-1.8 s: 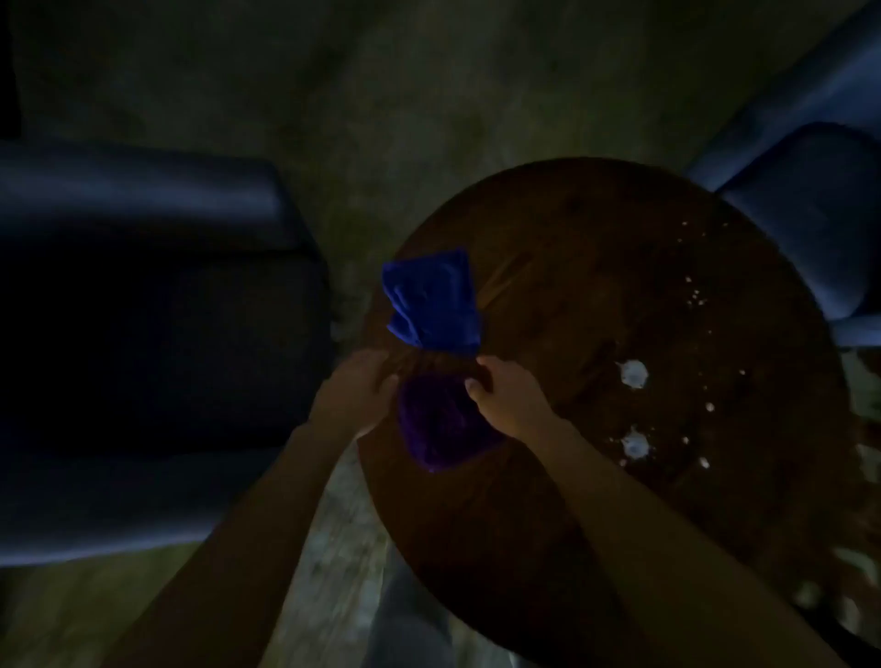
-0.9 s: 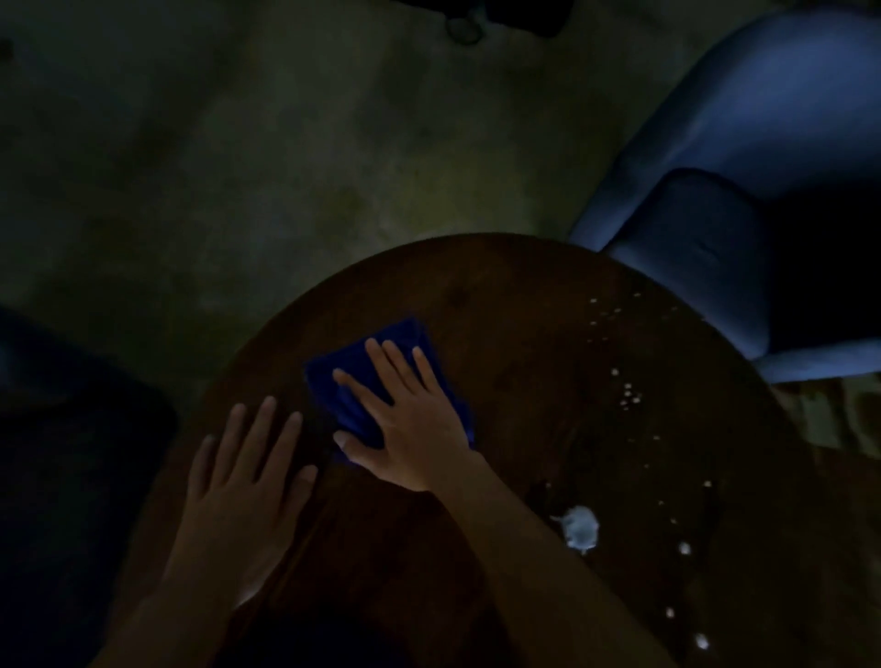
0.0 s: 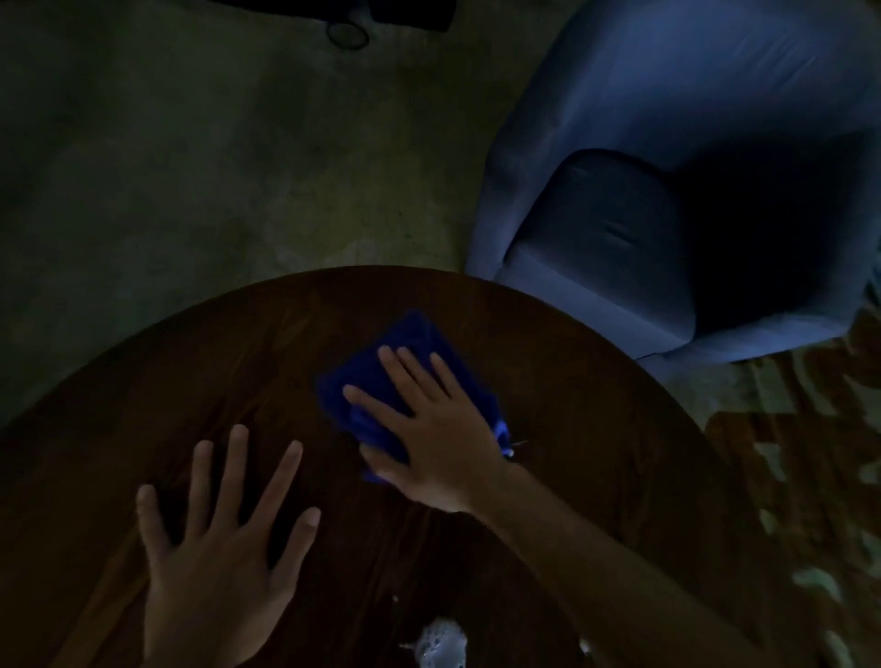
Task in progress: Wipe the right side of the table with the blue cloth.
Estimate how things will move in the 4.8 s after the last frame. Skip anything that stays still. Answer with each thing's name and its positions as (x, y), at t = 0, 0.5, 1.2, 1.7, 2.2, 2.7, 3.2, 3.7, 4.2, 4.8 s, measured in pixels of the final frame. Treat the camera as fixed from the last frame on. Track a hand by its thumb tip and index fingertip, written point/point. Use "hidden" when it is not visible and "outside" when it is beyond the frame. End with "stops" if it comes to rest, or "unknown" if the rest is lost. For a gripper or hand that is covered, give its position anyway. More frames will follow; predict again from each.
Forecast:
blue cloth: (413, 402) (440, 522) (614, 449) (560, 492) (531, 508) (492, 578) outside outside outside outside
left hand: (310, 500)/(287, 433) (309, 505)/(284, 435) (320, 513)/(294, 441) (312, 641)/(274, 562) (307, 626)/(268, 554) (309, 628)/(271, 554) (309, 629)/(271, 555) (309, 633)/(272, 558) outside/(321, 630) outside/(322, 623)
right hand: (366, 441)/(352, 381) (412, 599)/(379, 530) (567, 453)/(564, 394) (523, 512)/(507, 448) (511, 534)/(481, 473) (483, 594)/(443, 540) outside outside outside outside

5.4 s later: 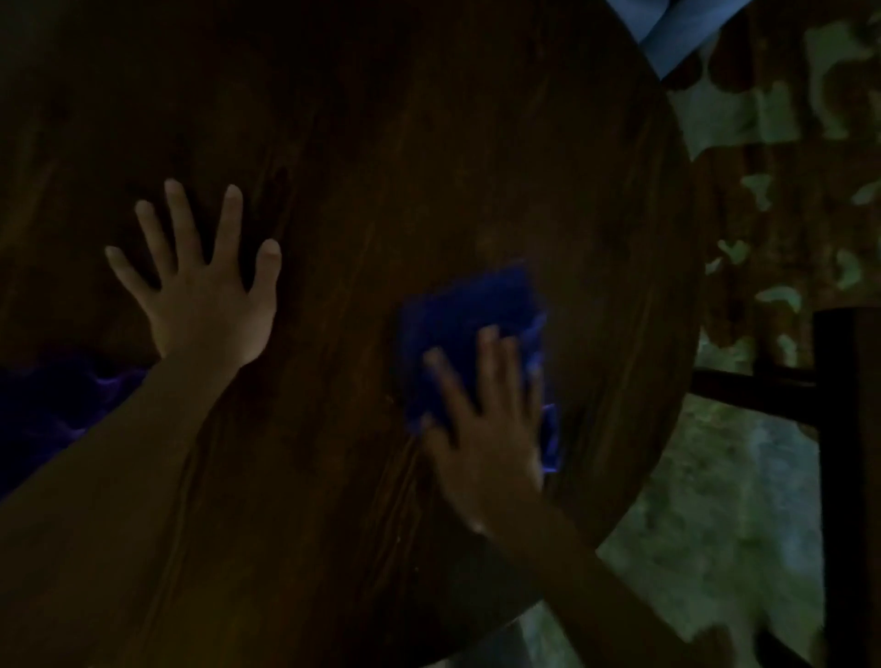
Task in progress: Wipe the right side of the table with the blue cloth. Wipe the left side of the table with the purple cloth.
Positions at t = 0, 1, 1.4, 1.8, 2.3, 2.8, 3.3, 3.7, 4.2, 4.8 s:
blue cloth: (479, 369) (422, 437) (615, 207) (554, 372) (459, 405) (420, 155) (502, 131) (76, 190) outside outside
purple cloth: (52, 420) (52, 420) (52, 420) (52, 420) (52, 420) (52, 420) (52, 420) (52, 420) (39, 448) (270, 102)
left hand: (272, 244)/(229, 190) (277, 250)/(236, 194) (269, 236)/(224, 181) (273, 246)/(228, 194) (270, 243)/(223, 192) (267, 242)/(222, 191) (37, 246)/(13, 189) outside outside (112, 386)/(99, 329)
right hand: (428, 421)/(439, 353) (415, 531)/(379, 468) (542, 211)/(571, 160) (566, 389)/(513, 352) (439, 359)/(407, 352) (394, 215)/(375, 141) (422, 128)/(471, 97) outside/(4, 157) outside (159, 100)/(180, 38)

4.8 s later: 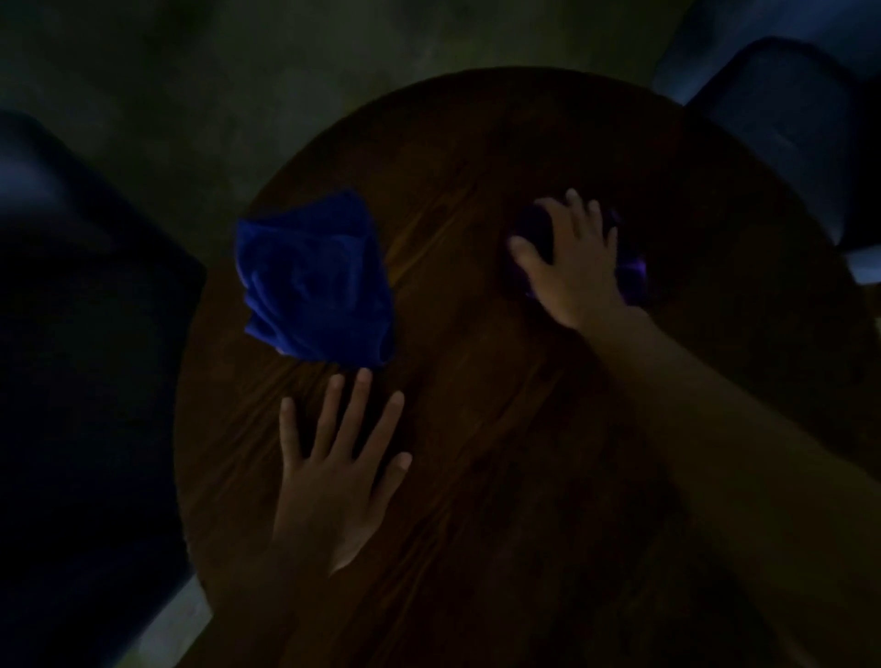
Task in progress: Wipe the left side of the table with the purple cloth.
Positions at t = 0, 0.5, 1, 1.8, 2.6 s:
purple cloth: (575, 259) (666, 308) (709, 403) (813, 342) (678, 370)
left hand: (403, 455)/(394, 396) (511, 372)/(501, 316) (568, 355)/(554, 300) (566, 359)/(551, 303) (582, 391)/(558, 338)
right hand: (514, 241)/(538, 199) (631, 311)/(629, 267) (684, 421)/(670, 382) (768, 313)/(787, 278) (631, 407)/(621, 354)

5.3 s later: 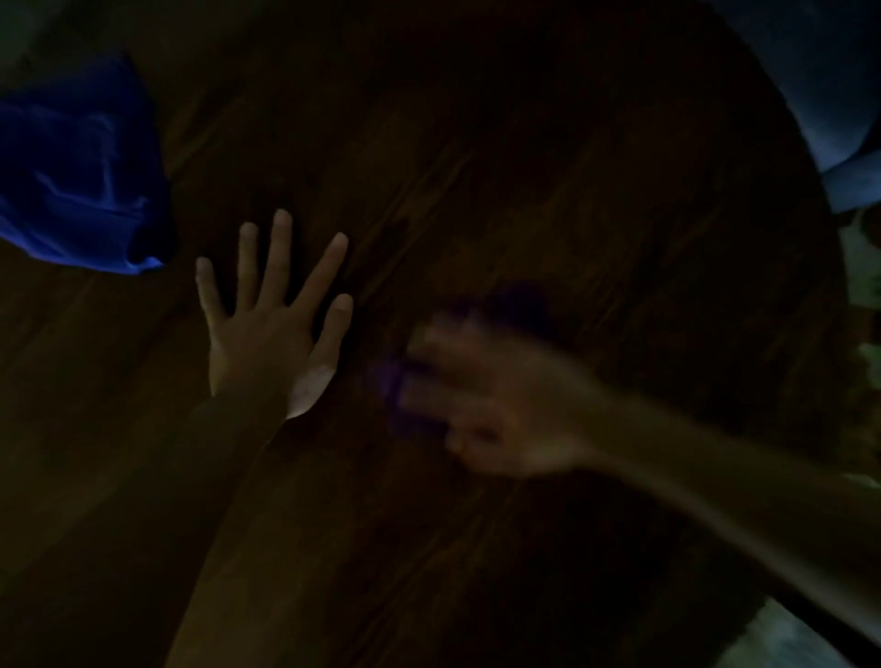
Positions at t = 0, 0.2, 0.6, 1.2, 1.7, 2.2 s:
purple cloth: (468, 361) (603, 190) (456, 377) (190, 368) (105, 383) (49, 412)
left hand: (345, 294)/(330, 230) (347, 299)/(334, 234) (218, 391)/(220, 328) (21, 423)/(9, 362) outside (1, 608)/outside
right hand: (459, 400)/(423, 349) (518, 177)/(543, 118) (456, 389)/(423, 344) (102, 395)/(117, 328) (9, 396)/(38, 327) (64, 572)/(86, 477)

